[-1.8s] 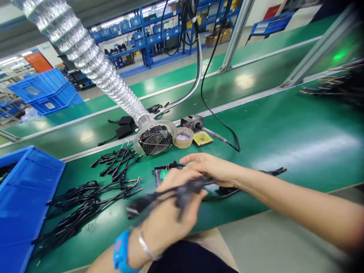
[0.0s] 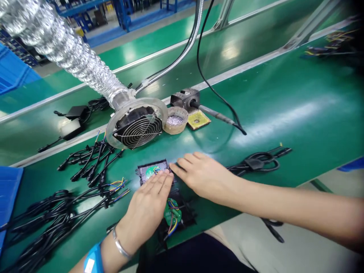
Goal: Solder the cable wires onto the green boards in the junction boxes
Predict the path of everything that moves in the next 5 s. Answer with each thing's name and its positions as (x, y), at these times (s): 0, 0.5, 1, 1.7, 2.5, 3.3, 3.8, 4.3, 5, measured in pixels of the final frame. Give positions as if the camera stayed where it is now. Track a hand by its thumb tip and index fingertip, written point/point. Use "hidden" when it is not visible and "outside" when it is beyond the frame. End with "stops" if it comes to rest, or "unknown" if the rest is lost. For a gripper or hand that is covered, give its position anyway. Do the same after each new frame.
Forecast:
black junction box with attached cables: (153, 173) (156, 176) (156, 179) (152, 181) (149, 179) (148, 179) (151, 172) (156, 174) (156, 174)
black junction box with attached cables: (173, 215) (173, 215) (173, 215) (173, 215) (173, 215) (173, 215) (173, 215) (169, 225) (164, 213)
left hand: (155, 194)/(173, 176) (161, 189)/(163, 172) (159, 191)/(154, 176) (142, 205)/(140, 197) (136, 180)/(136, 185) (134, 185)/(138, 178) (156, 193)/(154, 185) (161, 258)/(160, 256) (145, 223)/(146, 232)
right hand: (183, 175)/(174, 168) (255, 194)/(241, 181) (168, 181)/(166, 182) (159, 176)/(159, 180) (144, 180)/(144, 184) (149, 192)/(144, 174) (154, 182)/(155, 169) (171, 227)/(162, 232) (162, 226)/(156, 226)

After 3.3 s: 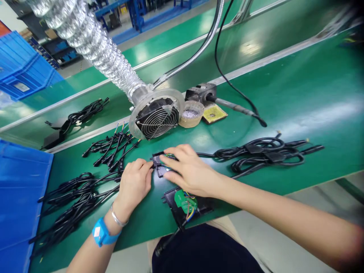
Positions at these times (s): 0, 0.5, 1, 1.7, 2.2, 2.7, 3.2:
black junction box with attached cables: (163, 165) (166, 159) (170, 161) stops
black junction box with attached cables: (187, 203) (187, 203) (183, 207) (177, 196) (180, 195) (182, 193) (181, 191)
left hand: (150, 168)/(154, 162) (171, 176)/(169, 170) (175, 231)/(174, 229) (161, 200)/(161, 209) (162, 200)/(164, 197) (163, 204)/(169, 194) (184, 212)/(187, 192)
right hand: (165, 173)/(161, 158) (170, 166)/(170, 155) (187, 203)/(178, 207) (177, 203)/(172, 203) (174, 206)/(169, 193) (183, 218)/(180, 184) (187, 209)/(186, 187)

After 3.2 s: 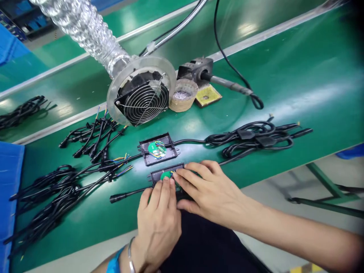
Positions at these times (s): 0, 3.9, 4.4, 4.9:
black junction box with attached cables: (169, 180) outside stops
black junction box with green board: hidden hidden outside (173, 161)
black junction box with green board: hidden hidden outside (185, 190)
left hand: (172, 201)/(175, 182) outside outside (171, 178)/(169, 170)

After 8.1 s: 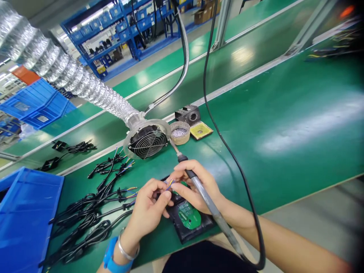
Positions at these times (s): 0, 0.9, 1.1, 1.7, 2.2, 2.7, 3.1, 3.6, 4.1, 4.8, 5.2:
black junction box with green board: (176, 193) (176, 193) (176, 193) (181, 183) stops
gray soldering iron: (200, 189) (198, 188) (201, 186) (202, 180) (193, 168) (190, 149) (194, 152) (192, 153) (186, 161) (186, 159) (188, 165)
short black connector cable: (159, 196) (166, 222) (165, 221) (172, 191) (171, 178) (171, 181) (171, 181) (171, 180) (172, 184) stops
left hand: (173, 191)/(171, 194) (176, 194)/(168, 197) (173, 191)/(167, 194) (169, 183)/(174, 186) (168, 179)/(172, 178) (166, 181)/(170, 179) stops
right hand: (174, 185)/(177, 172) (172, 191)/(172, 172) (174, 189)/(176, 171) (191, 177)/(184, 173) (190, 178)/(180, 172) (203, 176)/(189, 164) (197, 175)/(188, 173) (198, 176)/(187, 174) (199, 187)/(185, 183) (199, 184)/(186, 181) (200, 190)/(187, 187)

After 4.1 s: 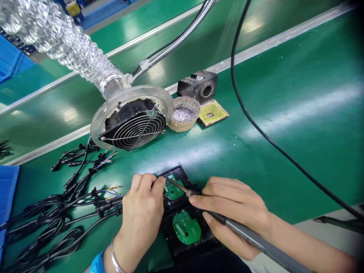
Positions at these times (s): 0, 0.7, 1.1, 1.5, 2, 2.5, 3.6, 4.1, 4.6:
gray soldering iron: (242, 231) (247, 225) (244, 235) (238, 218) (219, 214) (219, 214) (220, 217) (306, 239) (276, 215)
short black connector cable: (164, 188) (164, 189) (164, 190) (164, 193) (158, 192) (159, 188) stops
left hand: (157, 184)/(163, 178) (157, 185)/(162, 180) (157, 185)/(163, 179) (156, 185)/(163, 179) (162, 192)/(164, 191) (166, 186)/(168, 190) (161, 185)/(167, 186) stops
right hand: (209, 208)/(190, 204) (211, 204)/(192, 202) (211, 212)/(193, 211) (204, 193)/(192, 182) (191, 189)/(180, 185) (193, 190)/(181, 182) (194, 193)/(180, 184) (241, 207)/(225, 194) (215, 196)/(203, 193)

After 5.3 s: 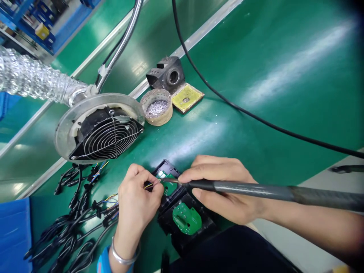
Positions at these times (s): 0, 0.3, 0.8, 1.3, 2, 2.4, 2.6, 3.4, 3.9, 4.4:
black junction box with green board: (169, 182) (169, 182) (169, 182) (166, 179) (169, 183) (169, 183) (169, 183) (169, 183) (169, 183) (159, 183)
gray soldering iron: (250, 190) (249, 207) (262, 211) (224, 208) (256, 206) (253, 204) (250, 203) (261, 223) (221, 211) (200, 207)
short black connector cable: (149, 186) (149, 186) (148, 186) (151, 191) (150, 183) (150, 184) (150, 183) (150, 184) (124, 213) (114, 220)
left hand: (153, 182)/(156, 186) (153, 180)/(156, 185) (153, 181)/(156, 186) (158, 188)/(159, 183) (159, 185)/(162, 185) (158, 186)/(161, 186) (158, 186)/(161, 186) (158, 186)/(162, 186) (160, 193)/(164, 192) (74, 169)/(74, 168)
right hand: (196, 184)/(180, 185) (201, 190)/(183, 193) (212, 193)/(196, 187) (189, 181)/(175, 179) (212, 188)/(191, 177) (207, 196)/(187, 193) (205, 195)/(186, 193) (213, 204)/(194, 202) (189, 200)/(177, 193) (177, 194)/(163, 193)

